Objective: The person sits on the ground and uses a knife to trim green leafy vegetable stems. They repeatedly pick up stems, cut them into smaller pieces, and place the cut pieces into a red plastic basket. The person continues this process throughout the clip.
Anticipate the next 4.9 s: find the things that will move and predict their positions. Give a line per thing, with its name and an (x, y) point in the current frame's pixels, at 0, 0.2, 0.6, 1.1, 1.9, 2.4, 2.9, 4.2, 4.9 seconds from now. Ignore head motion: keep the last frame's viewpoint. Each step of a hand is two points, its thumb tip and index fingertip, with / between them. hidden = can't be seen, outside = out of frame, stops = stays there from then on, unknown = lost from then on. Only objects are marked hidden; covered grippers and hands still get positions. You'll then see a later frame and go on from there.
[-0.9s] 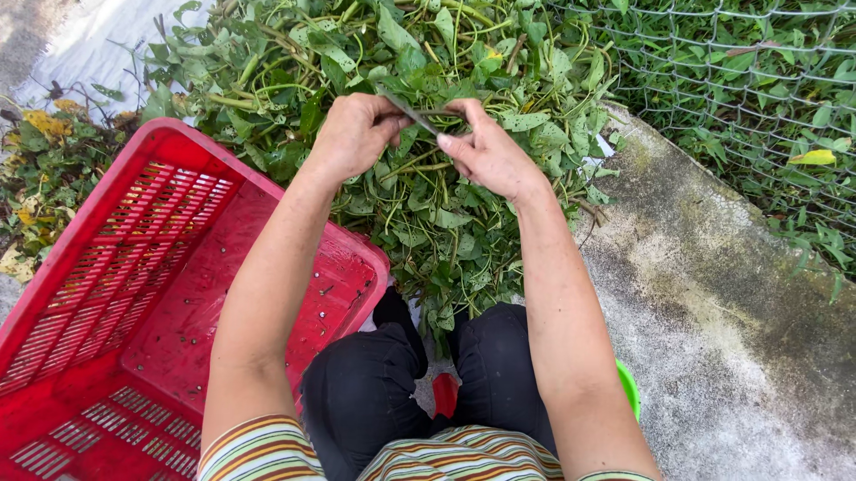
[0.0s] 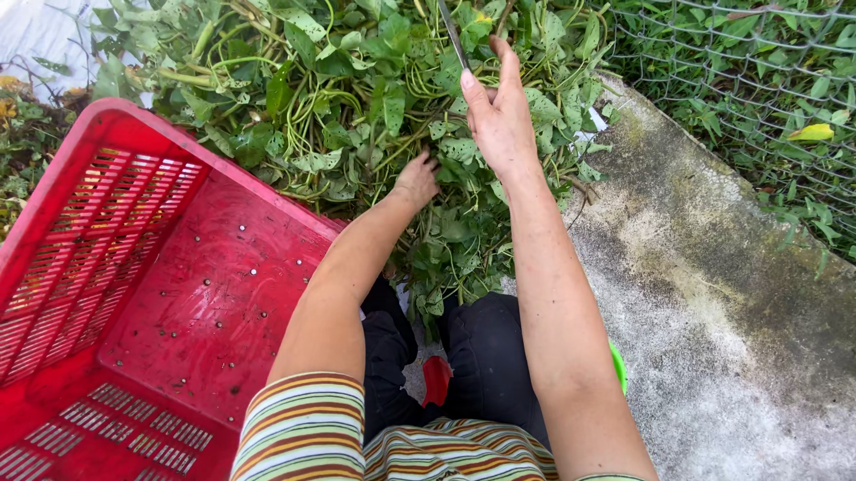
black-handled knife: (463, 64) (472, 60) (501, 36) (502, 28) (493, 48) (448, 39) (479, 13) (472, 82) (447, 73)
bunch of leafy green vines: (421, 167) (404, 138) (376, 58) (323, 31) hidden hidden hidden hidden hidden
long thick green stem: hidden hidden hidden hidden (416, 70) outside outside hidden hidden
left hand: (423, 198)/(433, 185) (424, 168)/(426, 165) (384, 77)/(375, 32) (325, 23)/outside (364, 44)/(362, 27) outside (352, 43)/outside (410, 104)/(404, 60) (370, 64)/(370, 54)
right hand: (463, 74)/(497, 38) (471, 73)/(505, 39) (497, 41)/(527, 2) (499, 41)/(523, 12) (489, 43)/(489, 20) outside outside (480, 54)/(476, 66) (450, 63)/(430, 49)

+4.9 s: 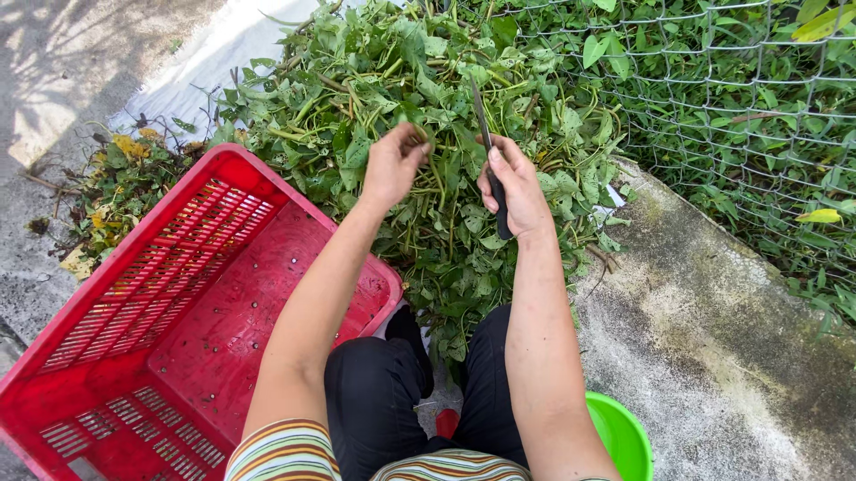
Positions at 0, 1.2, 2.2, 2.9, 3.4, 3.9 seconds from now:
black-handled knife: (490, 158) (452, 169) (452, 148) (526, 164) (453, 172) (519, 159)
thin green vine stem: (423, 136) (420, 148) (428, 154) hidden hidden hidden
left hand: (428, 148)/(429, 141) (415, 157)/(428, 137) (428, 169)/(427, 165) (462, 146)/(457, 136) (419, 166)/(423, 152) (405, 171)/(404, 161)
right hand: (492, 150)/(477, 139) (465, 155)/(453, 169) (452, 155)/(463, 148) (536, 151)/(530, 143) (456, 179)/(462, 141) (539, 143)/(506, 133)

